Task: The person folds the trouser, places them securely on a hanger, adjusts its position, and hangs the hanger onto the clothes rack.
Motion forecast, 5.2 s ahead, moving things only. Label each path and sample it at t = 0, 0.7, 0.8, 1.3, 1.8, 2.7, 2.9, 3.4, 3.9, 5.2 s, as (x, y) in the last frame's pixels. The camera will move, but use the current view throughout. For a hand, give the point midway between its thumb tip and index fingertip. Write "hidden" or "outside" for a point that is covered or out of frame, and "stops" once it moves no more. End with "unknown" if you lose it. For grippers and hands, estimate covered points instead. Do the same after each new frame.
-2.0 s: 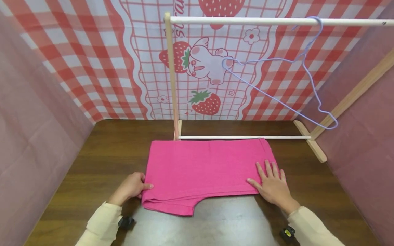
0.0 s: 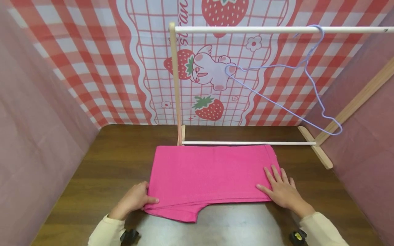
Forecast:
left hand: (159, 195) (160, 167) stops

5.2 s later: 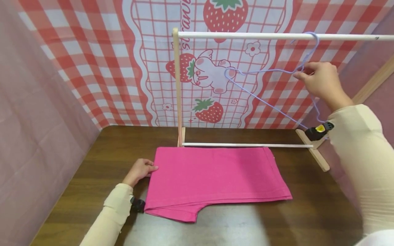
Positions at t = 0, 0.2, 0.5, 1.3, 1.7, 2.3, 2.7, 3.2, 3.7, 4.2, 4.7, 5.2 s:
light purple wire hanger: (289, 87) (288, 88) (284, 87) (287, 73) (290, 73) (291, 83) (287, 91) (275, 104) (259, 126) (248, 142) (239, 150) (228, 156)
right hand: (300, 73) (300, 70) (296, 73) (299, 59) (302, 60) (303, 70) (300, 78) (289, 90) (274, 111) (259, 125) (250, 133) (240, 139)

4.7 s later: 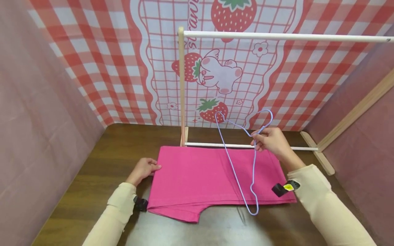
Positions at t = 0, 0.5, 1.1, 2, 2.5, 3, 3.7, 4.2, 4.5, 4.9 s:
pink trousers: (217, 178) (217, 178) (217, 178) (217, 178) (217, 178) (216, 179) (222, 181) (226, 181) stops
light purple wire hanger: (243, 151) (231, 157) (210, 163) (198, 171) (197, 172) stops
left hand: (164, 166) (164, 166) (164, 166) (164, 165) (165, 167) (166, 166) (185, 160) (198, 164) (195, 171) (202, 179)
right hand: (255, 135) (245, 140) (225, 145) (211, 154) (211, 155) (209, 156) (207, 157) stops

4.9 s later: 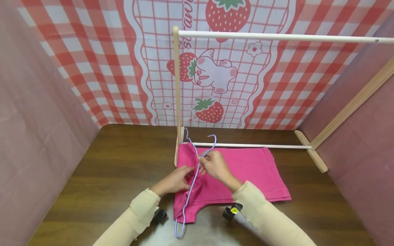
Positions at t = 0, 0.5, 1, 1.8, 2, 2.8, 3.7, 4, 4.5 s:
light purple wire hanger: (191, 174) (190, 174) (190, 174) (188, 174) (186, 173) (174, 174) stops
left hand: (198, 178) (202, 182) (197, 164) (189, 154) (187, 149) (183, 146) (179, 145) stops
right hand: (201, 158) (199, 158) (199, 159) (196, 158) (192, 157) (177, 160) (203, 166) (199, 171) (191, 167)

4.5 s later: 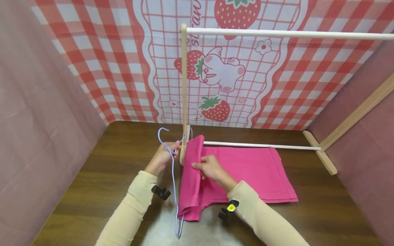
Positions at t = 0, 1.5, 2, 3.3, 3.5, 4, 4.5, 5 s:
pink trousers: (228, 176) (217, 169) (225, 166) (234, 178) stops
light purple wire hanger: (178, 173) (190, 180) (186, 174) stops
right hand: (196, 166) (203, 137) (229, 135) (257, 171) (257, 173) (258, 171) (254, 158) (257, 160)

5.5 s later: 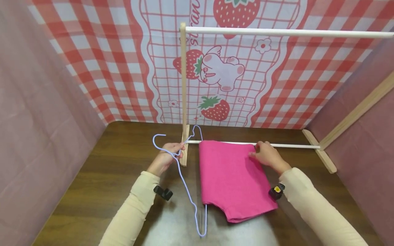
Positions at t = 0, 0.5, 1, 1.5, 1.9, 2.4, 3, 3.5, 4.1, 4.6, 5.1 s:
light purple wire hanger: (188, 172) (188, 172) (188, 171) (189, 171) (189, 171) (191, 171) (193, 171) (195, 171) (196, 171) (200, 166) (213, 151)
left hand: (188, 147) (188, 146) (188, 145) (189, 146) (188, 146) (189, 146) (193, 145) (195, 144) (196, 143) (201, 137) (216, 114)
right hand: (254, 151) (219, 182) (246, 182) (247, 183) (246, 180) (237, 172) (224, 169) (210, 171) (197, 182) (200, 181) (212, 164)

